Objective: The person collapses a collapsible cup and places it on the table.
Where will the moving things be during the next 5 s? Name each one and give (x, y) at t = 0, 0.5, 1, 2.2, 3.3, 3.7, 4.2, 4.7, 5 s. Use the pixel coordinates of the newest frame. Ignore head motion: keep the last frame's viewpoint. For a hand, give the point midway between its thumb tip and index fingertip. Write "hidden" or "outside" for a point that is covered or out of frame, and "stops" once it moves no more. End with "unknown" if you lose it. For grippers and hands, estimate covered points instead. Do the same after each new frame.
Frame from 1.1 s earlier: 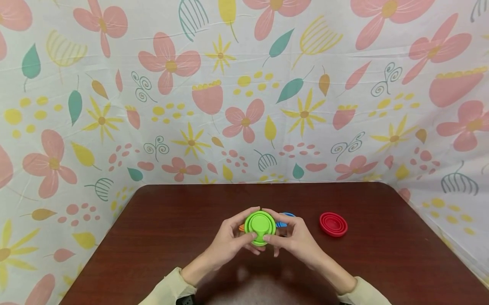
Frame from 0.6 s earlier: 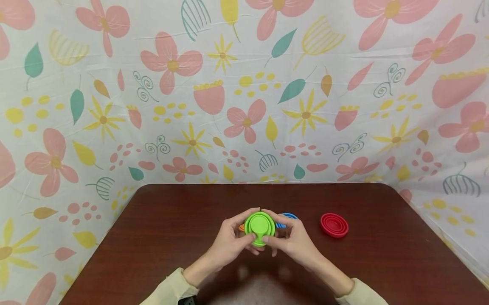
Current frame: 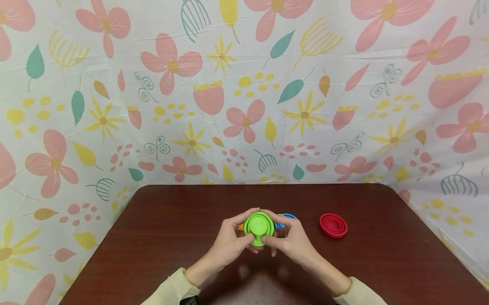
green collapsible cup: (259, 228) (259, 226) (259, 222) (259, 220) (261, 218) (262, 219) (260, 218) stops
left hand: (266, 222) (267, 221) (265, 217) (265, 215) (262, 211) (262, 213) (259, 212) (262, 217) (260, 217)
right hand: (267, 225) (267, 224) (267, 220) (270, 217) (273, 214) (274, 211) (273, 215) (271, 215) (268, 216)

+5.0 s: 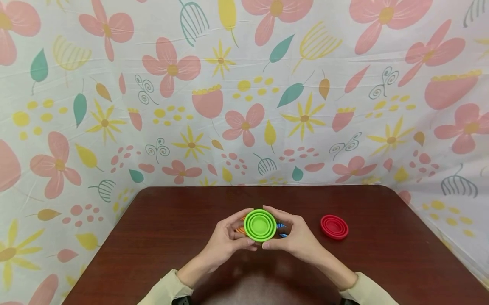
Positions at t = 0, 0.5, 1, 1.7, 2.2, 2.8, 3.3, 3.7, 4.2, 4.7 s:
green collapsible cup: (260, 225) (257, 225) (246, 224) (229, 224) (218, 224) (210, 225) (207, 227) stops
left hand: (262, 225) (258, 225) (247, 223) (224, 225) (214, 226) (205, 225) stops
right hand: (270, 224) (264, 224) (254, 223) (238, 222) (226, 223) (218, 224) (215, 226) stops

